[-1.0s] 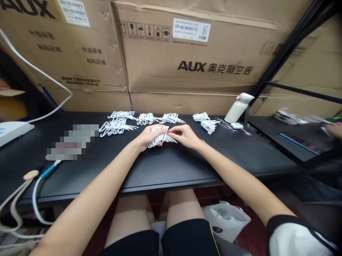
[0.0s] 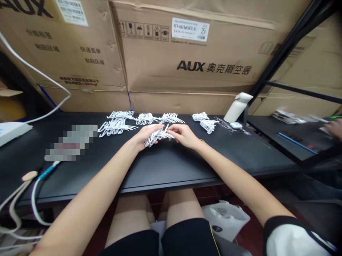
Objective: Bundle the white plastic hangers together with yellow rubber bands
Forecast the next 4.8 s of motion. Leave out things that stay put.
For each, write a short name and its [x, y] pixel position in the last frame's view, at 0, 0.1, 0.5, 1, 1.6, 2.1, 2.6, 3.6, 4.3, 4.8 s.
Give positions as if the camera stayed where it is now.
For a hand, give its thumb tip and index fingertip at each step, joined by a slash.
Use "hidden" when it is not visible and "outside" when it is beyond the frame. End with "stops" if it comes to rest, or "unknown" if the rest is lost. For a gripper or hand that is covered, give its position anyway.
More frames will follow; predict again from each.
right hand: [167, 132]/[167, 135] [167, 132]/[167, 135] [169, 128]/[169, 133] [169, 132]/[170, 137] [170, 130]/[169, 133] [167, 132]/[168, 136] [166, 138]/[167, 138] stops

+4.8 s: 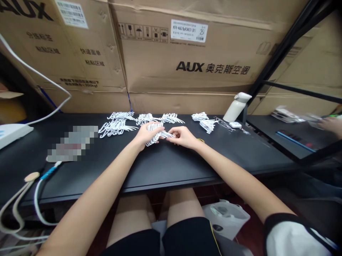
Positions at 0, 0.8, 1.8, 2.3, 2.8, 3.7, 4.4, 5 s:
yellow rubber band: hidden [197, 143] [193, 141] [191, 136] [189, 130] [179, 127] [174, 130] [177, 127]
left hand: [166, 128]/[162, 126] [162, 126]/[159, 127] [162, 126]/[159, 127] [162, 126]/[159, 127] [163, 127]/[159, 127] [163, 126]/[160, 127] [159, 124]/[157, 123] [163, 125]/[161, 124]
right hand: [167, 140]/[166, 139] [194, 142]/[194, 141] [193, 139]/[193, 138] [191, 135]/[192, 133] [188, 129]/[191, 128] [178, 124]/[180, 125] [173, 125]/[177, 128] [178, 120]/[178, 122]

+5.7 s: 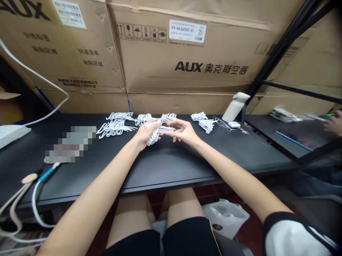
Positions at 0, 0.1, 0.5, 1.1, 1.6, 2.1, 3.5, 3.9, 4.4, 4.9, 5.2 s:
bundle of white plastic hangers: [157, 132] [159, 132] [159, 133] [152, 130] [152, 131] [152, 131] [163, 136] [164, 135] [168, 138] stops
yellow rubber band: [169, 129] [168, 129] [164, 132] [158, 135] [158, 135] [158, 135] [175, 127] [174, 125] hidden hidden hidden
left hand: [162, 124]/[160, 120] [163, 122]/[160, 121] [164, 124]/[159, 122] [154, 119]/[149, 119] [153, 119]/[151, 120] [154, 119]/[153, 122] [170, 129]/[170, 129] [173, 130]/[169, 127] [174, 144]/[168, 132] unknown
right hand: [166, 134]/[167, 127] [162, 139]/[163, 128] [161, 138]/[167, 130] [159, 138]/[162, 137] [161, 139]/[159, 138] [160, 140]/[158, 140] [183, 114]/[185, 118] [175, 120]/[176, 115] [166, 140]/[165, 124] [164, 142]/[163, 127] [161, 141]/[159, 133]

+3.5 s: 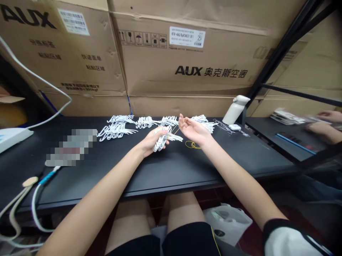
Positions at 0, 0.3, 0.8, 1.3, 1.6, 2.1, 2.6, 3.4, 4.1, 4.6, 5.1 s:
bundle of white plastic hangers: [163, 139] [164, 138] [168, 141] [169, 139] [169, 139] [167, 141] [168, 141] [167, 136] [165, 133] stops
left hand: [170, 132]/[170, 132] [173, 133]/[169, 130] [174, 147]/[169, 135] unknown
right hand: [183, 117]/[185, 121] [175, 123]/[176, 118] [166, 143]/[165, 127] [164, 146]/[163, 130] [161, 144]/[159, 136] [163, 143]/[159, 140] [166, 146]/[162, 140] [172, 135]/[173, 135] [174, 129]/[175, 130] [174, 126]/[175, 130] [169, 128]/[171, 129]

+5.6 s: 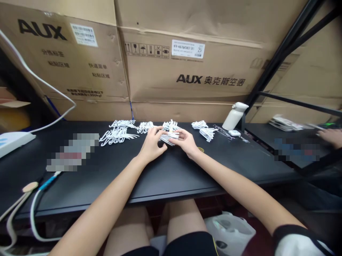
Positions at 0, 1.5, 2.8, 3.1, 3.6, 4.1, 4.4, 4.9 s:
bundle of white plastic hangers: [169, 137] [168, 140] [167, 139] [166, 145] [169, 133] [168, 134] [167, 134] [173, 125]
left hand: [164, 143]/[168, 136] [165, 138]/[164, 138] [163, 134]/[163, 132] [165, 139]/[168, 137] [162, 133]/[164, 133] [168, 137]/[170, 135] [167, 135]/[168, 137] [166, 132]/[168, 134]
right hand: [169, 141]/[174, 133] [168, 145]/[173, 137] [172, 133]/[170, 134] [173, 140]/[169, 128] [174, 137]/[174, 141] [172, 140]/[172, 142] [171, 140]/[170, 140] [179, 130]/[177, 132]

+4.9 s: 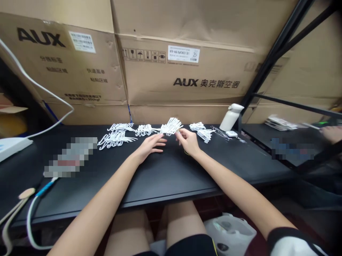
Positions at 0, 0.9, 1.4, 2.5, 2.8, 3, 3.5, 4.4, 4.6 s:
bundle of white plastic hangers: [171, 127] [196, 129] stops
bunch of white plastic hangers: [114, 139] [114, 139] [114, 139] [114, 139] [114, 139] [114, 139] [115, 140] [141, 147] [148, 147]
left hand: [164, 135]/[166, 136] [164, 136]/[165, 138] [167, 138]/[165, 140] [161, 137]/[161, 134] [156, 139]/[158, 139] [152, 135]/[154, 137] [125, 126]/[112, 127] [145, 147]/[147, 137] [154, 143]/[152, 134]
right hand: [176, 132]/[175, 134] [196, 134]/[199, 138] [197, 133]/[202, 136] [181, 140]/[188, 140] [177, 141]/[185, 142] [176, 141]/[184, 143] [176, 140]/[185, 143] [175, 140]/[184, 143] [171, 138]/[174, 141]

